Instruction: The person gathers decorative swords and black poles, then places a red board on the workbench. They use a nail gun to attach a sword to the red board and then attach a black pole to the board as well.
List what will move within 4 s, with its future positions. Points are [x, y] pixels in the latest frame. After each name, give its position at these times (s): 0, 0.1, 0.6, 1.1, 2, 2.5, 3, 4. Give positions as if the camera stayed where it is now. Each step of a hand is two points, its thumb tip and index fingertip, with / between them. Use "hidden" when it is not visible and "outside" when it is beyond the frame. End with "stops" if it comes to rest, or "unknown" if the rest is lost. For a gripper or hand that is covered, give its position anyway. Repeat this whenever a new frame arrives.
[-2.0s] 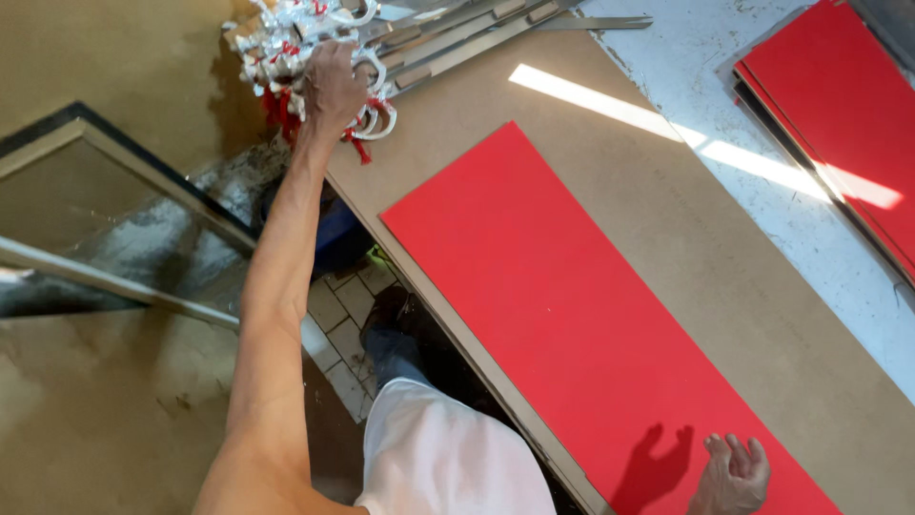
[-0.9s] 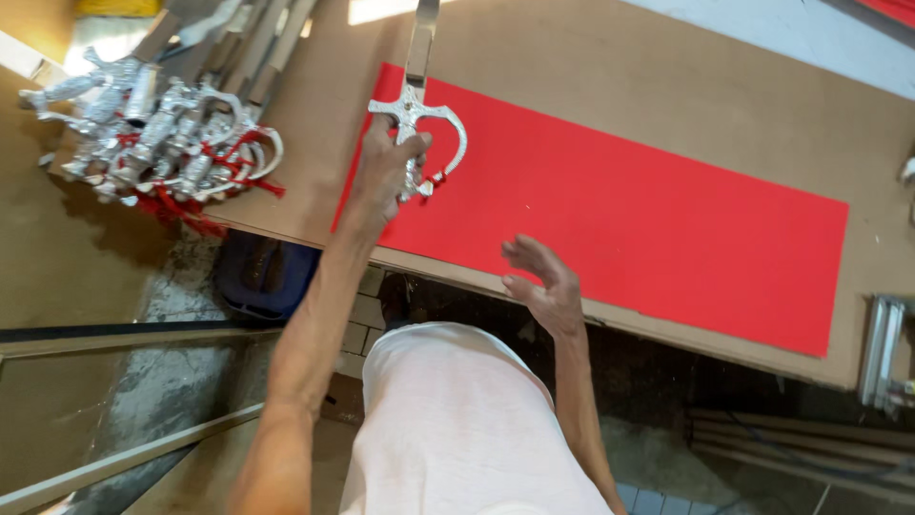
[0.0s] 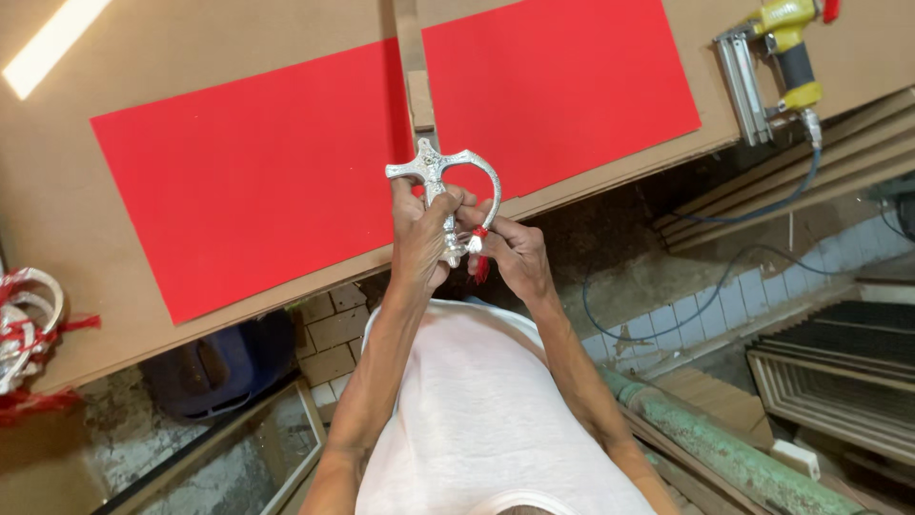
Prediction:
silver sword with red tassel: [407, 21] [412, 28] [445, 31] [447, 29] [443, 104] [453, 142] [444, 161] [371, 69]
left hand: [455, 190]/[429, 170] [458, 193]/[433, 170] [458, 201]/[447, 187] [431, 188]/[456, 194] [310, 253]/[331, 202] [337, 283]/[336, 237] [329, 289]/[322, 246] [156, 159]/[146, 141]
right hand: [477, 233]/[463, 219] [483, 236]/[471, 223] [498, 287]/[489, 285] [483, 279]/[474, 284] [446, 119]/[442, 116] [373, 303]/[358, 234] [484, 155]/[501, 97] [566, 36]/[558, 12]

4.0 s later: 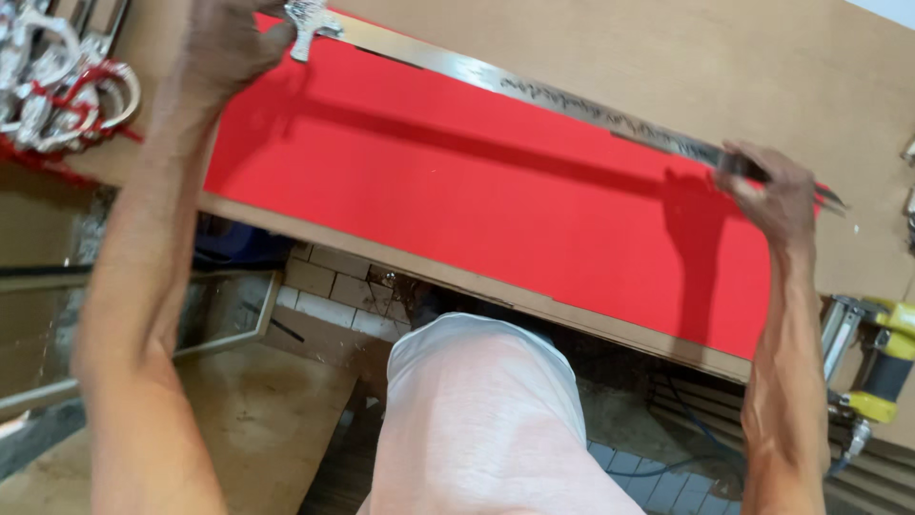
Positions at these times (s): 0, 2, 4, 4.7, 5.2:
silver sword with red tassel: [522, 89] [493, 205] [490, 227] [493, 223] [495, 221]
left hand: [289, 35]/[292, 15] [304, 149]/[279, 113] [286, 209]/[246, 147] [316, 201]/[245, 115] [313, 200]/[244, 118]
right hand: [713, 182]/[723, 158] [649, 279]/[663, 253] [744, 318]/[760, 309] [754, 312]/[771, 298] [753, 308]/[772, 293]

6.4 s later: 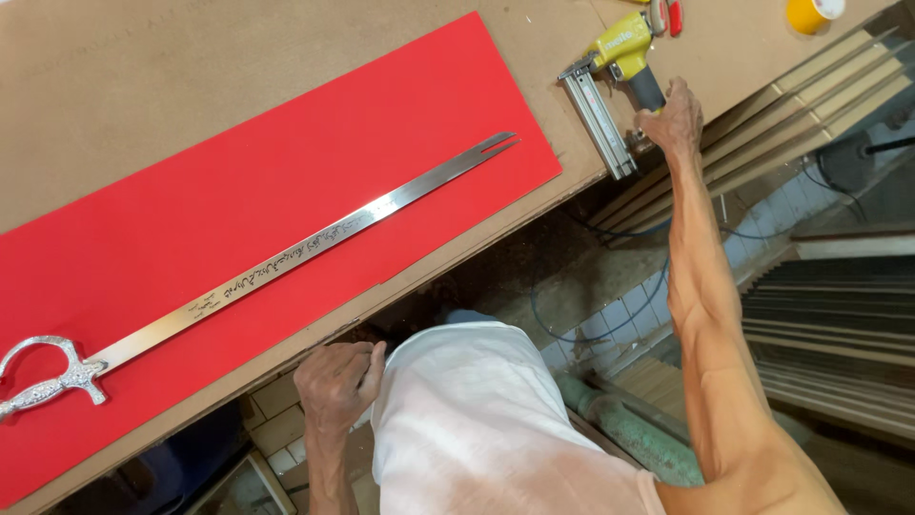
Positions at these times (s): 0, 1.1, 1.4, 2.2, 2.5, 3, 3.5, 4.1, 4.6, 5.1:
silver sword with red tassel: [279, 263] [279, 263] [279, 263] [279, 263] [279, 263] [279, 263] [279, 263] [319, 280] [340, 265] [328, 278]
red rectangular board: [243, 236] [232, 235] [211, 244] [252, 284] [252, 284] [252, 284] [252, 284] [269, 283] [294, 265] [264, 280]
yellow pneumatic nail gun: [618, 89] [615, 314] [599, 379] [595, 351] [593, 341] [565, 342] [523, 336] [551, 332] [550, 335] [534, 353]
left hand: [376, 345]/[368, 364] [187, 193]/[144, 161] [206, 196]/[161, 158] [333, 187]/[320, 136] [499, 213]/[549, 157] [514, 382]/[509, 300] [384, 330]/[378, 297] [309, 396]/[263, 367] [262, 399]/[222, 353] [238, 419]/[209, 364]
right hand: [637, 109]/[666, 73] [609, 330]/[614, 299] [584, 400]/[589, 365] [592, 386]/[598, 349] [587, 371]/[587, 336] [564, 369]/[561, 335] [507, 367]/[510, 332] [525, 372]/[522, 334] [529, 376]/[518, 340] [510, 396]/[497, 356]

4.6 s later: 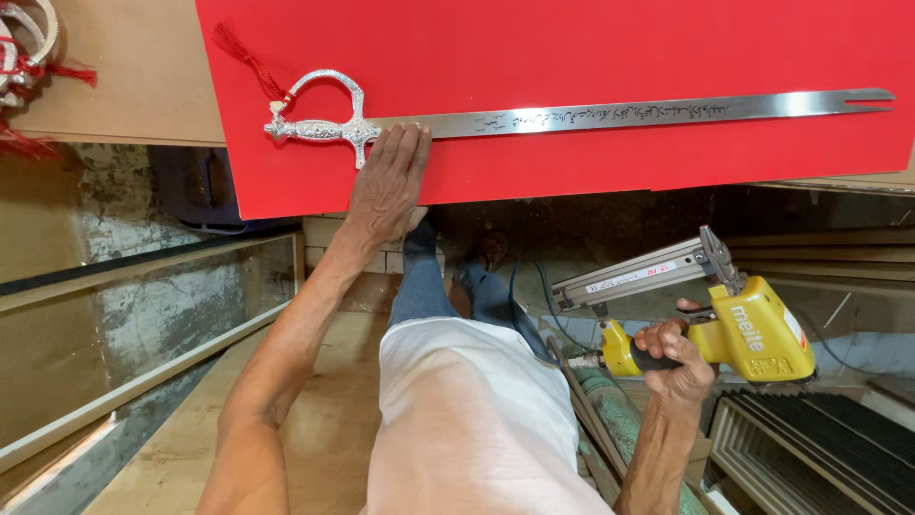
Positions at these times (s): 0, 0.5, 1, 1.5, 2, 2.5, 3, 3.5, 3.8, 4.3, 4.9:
silver sword with red tassel: [572, 117] [576, 121] [573, 59] [566, 35] [567, 28] [562, 31] [554, 37] [553, 105] [514, 134] [486, 113] [519, 60]
red rectangular board: [565, 83] [557, 74] [565, 28] outside outside outside outside [537, 58] [524, 79] [510, 71] [587, 31]
yellow pneumatic nail gun: [693, 318] [668, 321] [554, 247] [467, 209] [460, 205] [442, 204] [421, 211] [584, 275] [701, 368] [758, 314] [744, 246]
left hand: [416, 198]/[422, 129] [406, 200]/[421, 130] [375, 153]/[402, 67] [376, 132]/[394, 59] [380, 134]/[397, 62] [382, 133]/[395, 67] [387, 144]/[394, 75] [385, 193]/[392, 109] [470, 225]/[481, 141] [551, 178]/[566, 109] [579, 155]/[595, 56]
right hand: [673, 340]/[682, 302] [646, 345]/[656, 303] [539, 280]/[538, 240] [469, 223]/[458, 206] [468, 217]/[457, 195] [456, 214]/[448, 191] [436, 217]/[431, 206] [579, 294]/[583, 275] [701, 378]/[713, 367] [749, 331]/[761, 313] [733, 274]/[736, 245]

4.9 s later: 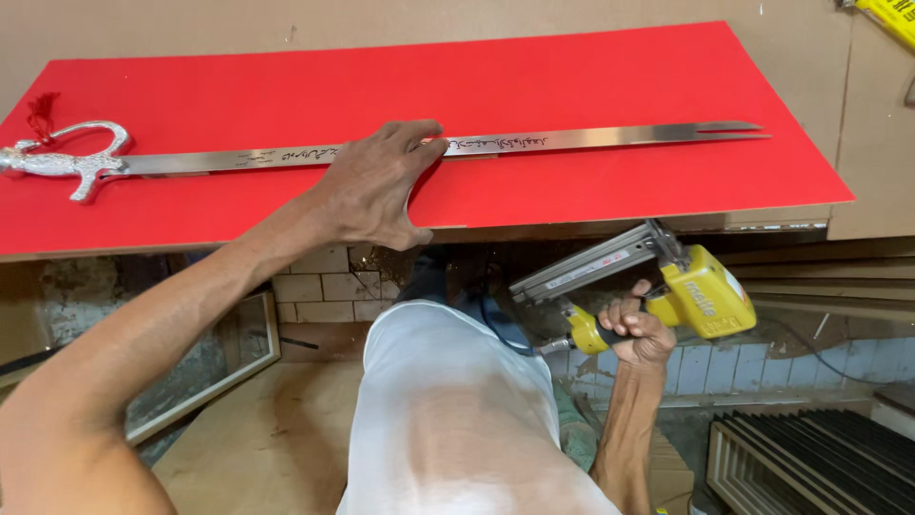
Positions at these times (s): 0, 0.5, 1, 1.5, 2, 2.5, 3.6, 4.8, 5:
silver sword with red tassel: [365, 152] [367, 56] [390, 13] [367, 10] [318, 1] [381, 23] [346, 165] outside outside
red rectangular board: [386, 136] [389, 59] [404, 25] [385, 24] [333, 11] [385, 30] [337, 119] outside outside
yellow pneumatic nail gun: [643, 290] [523, 248] [519, 238] [500, 235] [472, 225] [519, 245] [859, 52] [856, 39] [856, 39]
left hand: [427, 232]/[430, 143] [425, 203]/[445, 121] [431, 192]/[452, 113] [439, 185]/[453, 109] [422, 171]/[438, 110] [416, 200]/[447, 116] [396, 229]/[410, 232] outside outside
right hand: [635, 319]/[636, 290] [532, 265]/[522, 236] [535, 254]/[523, 224] [519, 250]/[508, 223] [494, 244]/[484, 220] [546, 260]/[541, 242] [843, 46]/[882, 12] unknown

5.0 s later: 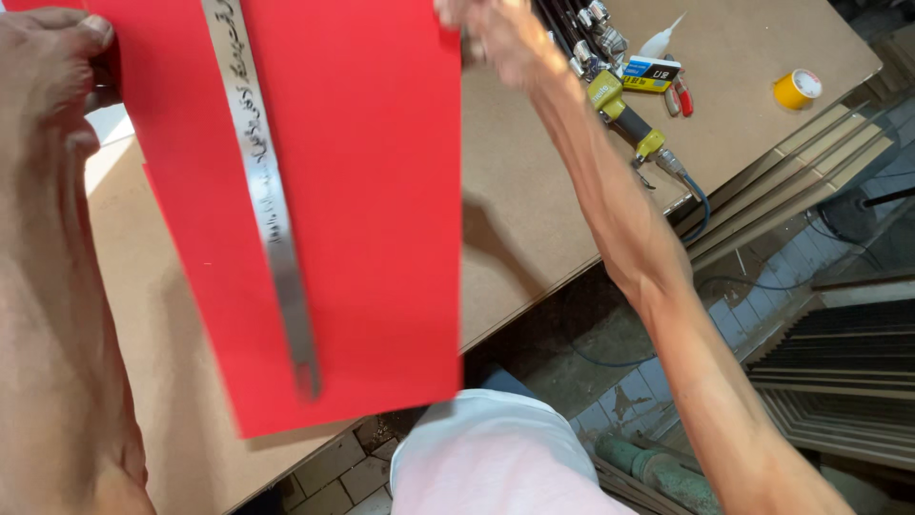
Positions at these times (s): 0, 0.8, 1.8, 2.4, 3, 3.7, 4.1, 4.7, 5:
silver sword with red tassel: [236, 72] [393, 213] [420, 221] stops
red rectangular board: [307, 86] [403, 243] [446, 235] stops
black pole with silver ends: hidden hidden outside [486, 3] [486, 273] [495, 292] [456, 317] [375, 333] [382, 327]
left hand: [101, 14]/[119, 37] [374, 242]/[340, 211] [389, 289]/[337, 230] [561, 213]/[586, 175] [371, 218]/[357, 237] [479, 298]/[465, 295] [459, 329]/[433, 328] [391, 340]/[376, 319] [392, 336]/[378, 316]
right hand: [436, 40]/outside [532, 249]/[534, 228] [564, 57]/[565, 53] [601, 207]/[613, 191] [708, 295]/[725, 298] [579, 253]/[591, 255] [584, 254]/[591, 238] [541, 254]/[532, 228] [538, 247]/[535, 223]

